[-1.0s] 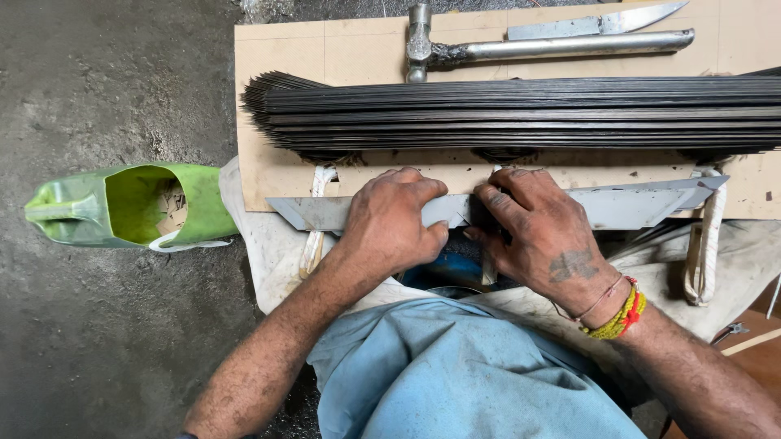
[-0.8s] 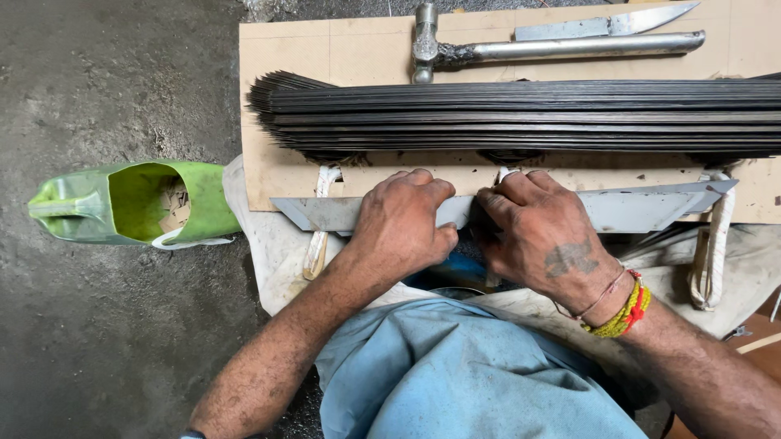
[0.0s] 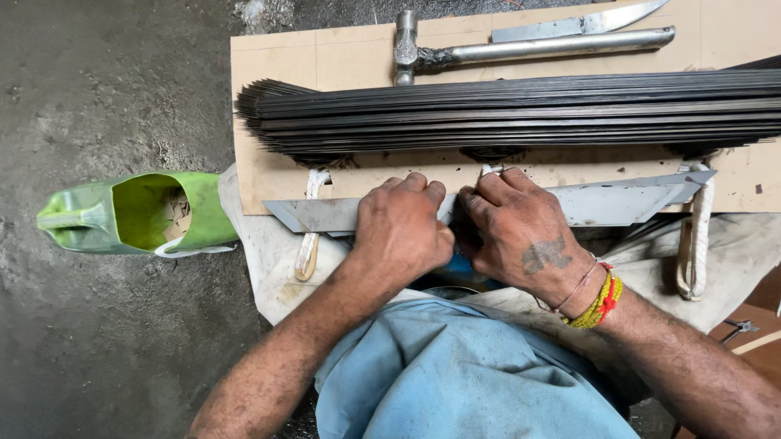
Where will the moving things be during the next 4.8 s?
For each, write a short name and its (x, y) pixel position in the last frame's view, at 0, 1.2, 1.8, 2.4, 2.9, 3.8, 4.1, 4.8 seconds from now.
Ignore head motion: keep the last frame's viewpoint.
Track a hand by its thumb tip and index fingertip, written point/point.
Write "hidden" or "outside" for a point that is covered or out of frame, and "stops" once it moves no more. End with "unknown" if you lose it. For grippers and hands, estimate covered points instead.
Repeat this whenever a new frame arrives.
notched grey metal strip: (466, 211) (473, 206) (498, 225) (500, 216) (500, 209) (476, 313) stops
notched grey metal strip: hidden hidden hidden (477, 222) (477, 222) (469, 215) (469, 211) (485, 245)
left hand: (433, 226)/(430, 197) (441, 239)/(436, 180) (443, 247)/(439, 229) (449, 196)/(463, 186) (443, 190)/(464, 170) (409, 246)/(410, 189) (408, 241)/(406, 195) (414, 262)/(405, 267)
right hand: (471, 239)/(464, 200) (471, 236)/(472, 185) (543, 270)/(549, 217) (728, 280)/(729, 259) (720, 269)/(725, 256) (539, 237)/(539, 193) (546, 231)/(528, 183) (589, 259)/(547, 230)

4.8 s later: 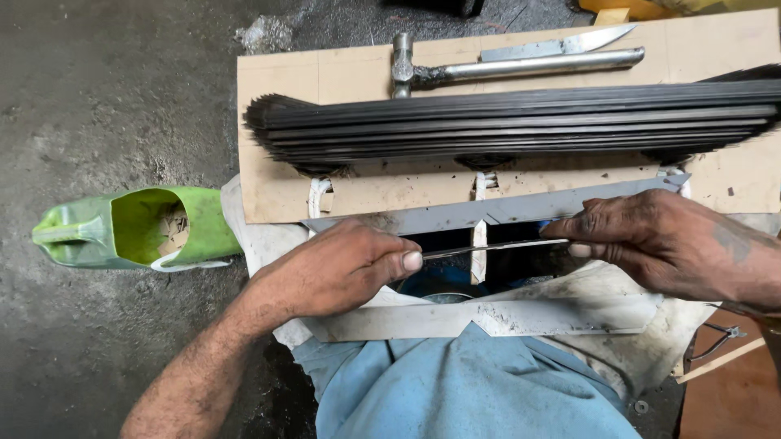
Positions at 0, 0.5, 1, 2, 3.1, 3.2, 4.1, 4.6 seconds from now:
notched grey metal strip: (482, 248) (480, 250) (483, 245) (487, 237) (483, 223) stops
left hand: (416, 261)/(407, 269) (423, 259)/(417, 265) (454, 268)/(457, 221) (447, 245)/(448, 235) (452, 248)/(450, 207) (451, 248)/(447, 209) (452, 263)/(444, 227) (449, 264)/(445, 229)
right hand: (580, 256)/(540, 232) (587, 267)/(556, 242) (579, 282)/(540, 232) (557, 257)/(522, 227) (555, 263)/(530, 219) (556, 260)/(531, 221) (557, 270)/(536, 230) (529, 292)/(523, 249)

